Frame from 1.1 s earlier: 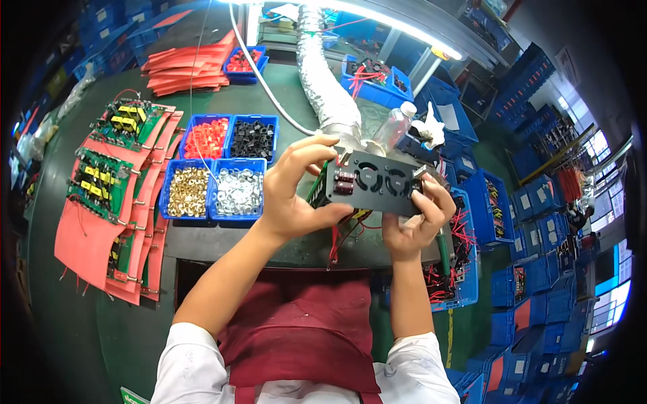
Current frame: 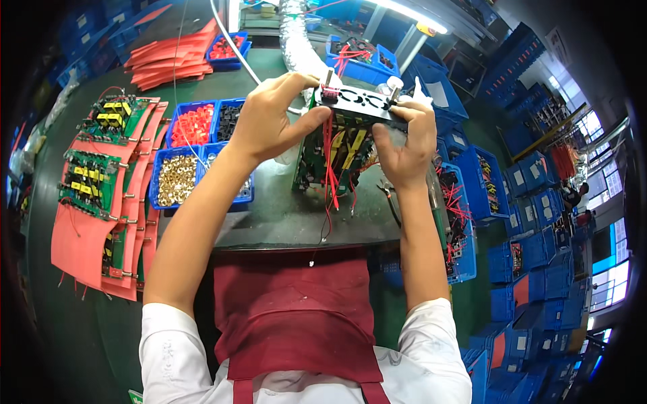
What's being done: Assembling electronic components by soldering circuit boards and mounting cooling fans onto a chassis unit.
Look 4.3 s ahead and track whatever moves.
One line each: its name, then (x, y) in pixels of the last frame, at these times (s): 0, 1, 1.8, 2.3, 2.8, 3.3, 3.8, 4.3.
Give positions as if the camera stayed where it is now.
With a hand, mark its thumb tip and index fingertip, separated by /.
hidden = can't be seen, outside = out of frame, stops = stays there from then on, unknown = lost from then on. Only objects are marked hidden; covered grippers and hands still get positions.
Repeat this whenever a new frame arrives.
circuit board assembly with black fan panel: (342, 141) (335, 142) (335, 142) (335, 142) (335, 142) (335, 142) (358, 151) (369, 161)
left hand: (328, 111)/(316, 83) (159, 197)/(160, 194) (151, 198)/(152, 197) (177, 191)/(175, 191) (201, 146)/(201, 147) (356, 56)/(359, 59) (380, 137)/(389, 125) (420, 170)/(426, 164)
right hand: (374, 125)/(399, 110) (212, 189)/(214, 189) (176, 186)/(173, 182) (328, 74)/(329, 66) (407, 97)/(405, 89) (370, 69)/(362, 54) (359, 79)/(351, 72) (373, 101)/(378, 90)

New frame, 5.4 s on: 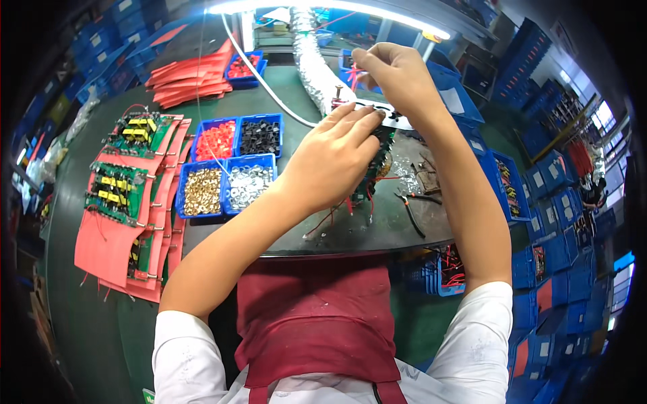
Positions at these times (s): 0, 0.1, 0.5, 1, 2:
left hand: (367, 152)/(367, 145) (365, 152)/(365, 144) (359, 152)/(360, 141) (370, 150)/(366, 143) (339, 92)/(336, 77)
right hand: (351, 58)/(354, 68) (344, 63)/(344, 67) (344, 64)/(347, 67) (347, 70)/(345, 66) (411, 101)/(405, 95)

